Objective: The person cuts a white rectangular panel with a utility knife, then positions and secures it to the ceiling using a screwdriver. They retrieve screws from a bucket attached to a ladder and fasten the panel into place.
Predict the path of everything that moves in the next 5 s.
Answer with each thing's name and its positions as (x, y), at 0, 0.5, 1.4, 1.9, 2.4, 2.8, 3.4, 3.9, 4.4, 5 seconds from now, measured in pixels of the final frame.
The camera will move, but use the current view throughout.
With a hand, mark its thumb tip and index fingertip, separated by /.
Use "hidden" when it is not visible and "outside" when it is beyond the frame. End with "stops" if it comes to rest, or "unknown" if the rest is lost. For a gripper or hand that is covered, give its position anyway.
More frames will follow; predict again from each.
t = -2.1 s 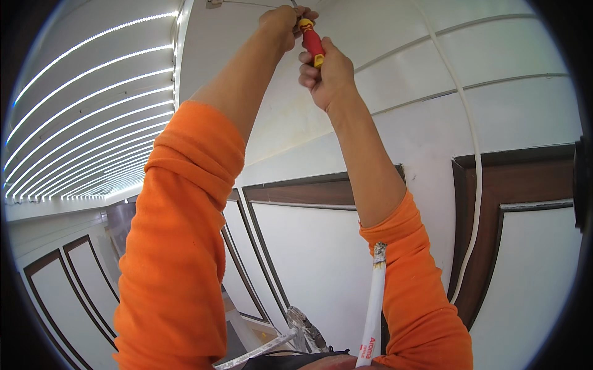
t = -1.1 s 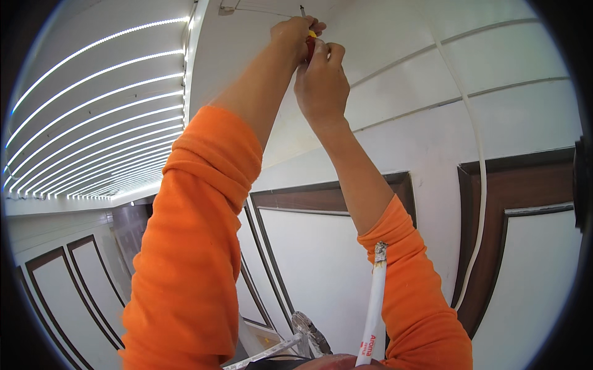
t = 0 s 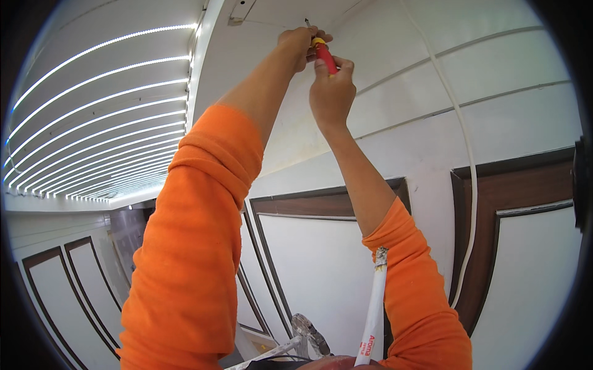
right hand: (325, 60)/(332, 60) (319, 63)/(314, 67) (313, 59)/(329, 56) (316, 60)/(332, 55) (313, 57)/(327, 49) (310, 66)/(322, 51) (310, 61)/(328, 53) (318, 52)/(321, 51) (323, 51)/(314, 55) (319, 49)/(320, 46)

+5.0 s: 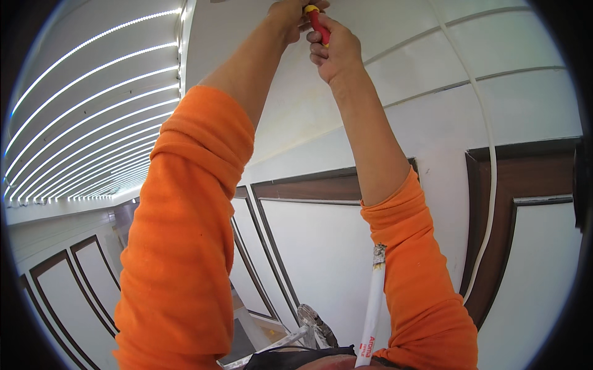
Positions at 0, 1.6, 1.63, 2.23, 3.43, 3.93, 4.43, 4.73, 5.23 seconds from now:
red and yellow screwdriver: (316, 21) (311, 14) (312, 16) (309, 18) (366, 243) (361, 54) outside outside hidden
left hand: outside/(318, 4) (306, 0)/(310, 5) (307, 1)/(310, 5) (301, 1)/(301, 5) (407, 79)/(406, 72) (196, 295)/(196, 282) (190, 264)/(193, 254) (216, 238)/(218, 226) outside
right hand: (314, 21)/(316, 18) (312, 13)/(310, 14) (313, 11)/(306, 15) (314, 20)/(317, 15) (349, 253)/(355, 245) (327, 52)/(330, 31) outside outside unknown

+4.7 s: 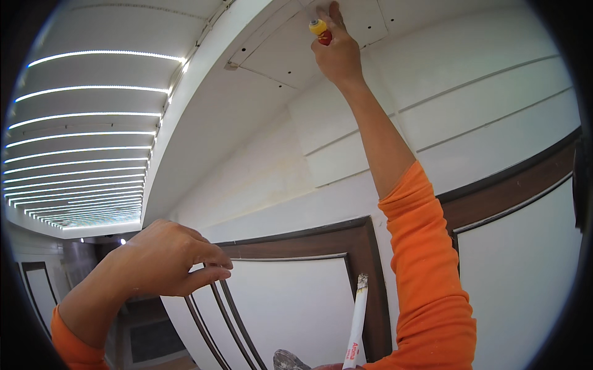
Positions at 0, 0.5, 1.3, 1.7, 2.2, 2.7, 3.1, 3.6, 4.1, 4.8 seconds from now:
red and yellow screwdriver: (322, 32) (398, 28) (398, 1) outside outside outside outside (276, 80) (265, 78) (261, 70)
left hand: (224, 276)/(222, 268) (231, 48)/(207, 17) (237, 49)/(225, 29) (239, 50)/(222, 27) (243, 52)/(224, 29) (241, 47)/(225, 25) (232, 50)/(223, 30) (253, 57)/(267, 58) (255, 52)/(265, 55) (253, 50)/(263, 50)
right hand: (318, 35)/(328, 12) (392, 36)/(403, 21) (405, 12)/outside outside outside outside (397, 3)/outside (265, 90)/(275, 76) (251, 89)/(263, 80) (247, 79)/(255, 68)

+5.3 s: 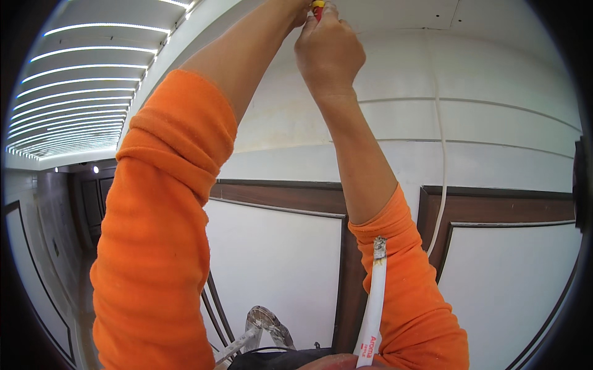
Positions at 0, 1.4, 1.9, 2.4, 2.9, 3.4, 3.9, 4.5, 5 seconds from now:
red and yellow screwdriver: (319, 9) (404, 18) (326, 115) (198, 255) (152, 346) outside outside outside hidden
lit white cigarette: (375, 302) (375, 302) (375, 302) (375, 302) (375, 302) (375, 302) (375, 302) (375, 302) (221, 329)
left hand: outside (287, 77)/(293, 68) (284, 40)/(285, 28) (131, 311)/(134, 300) outside outside outside outside outside/(227, 336)
right hand: (312, 15)/(318, 13) (387, 26)/(397, 23) (304, 123)/(314, 112) (201, 268)/(195, 244) (161, 337)/(150, 335) outside (181, 354)/(185, 357) (255, 308)/(249, 296) (256, 313)/(248, 310)

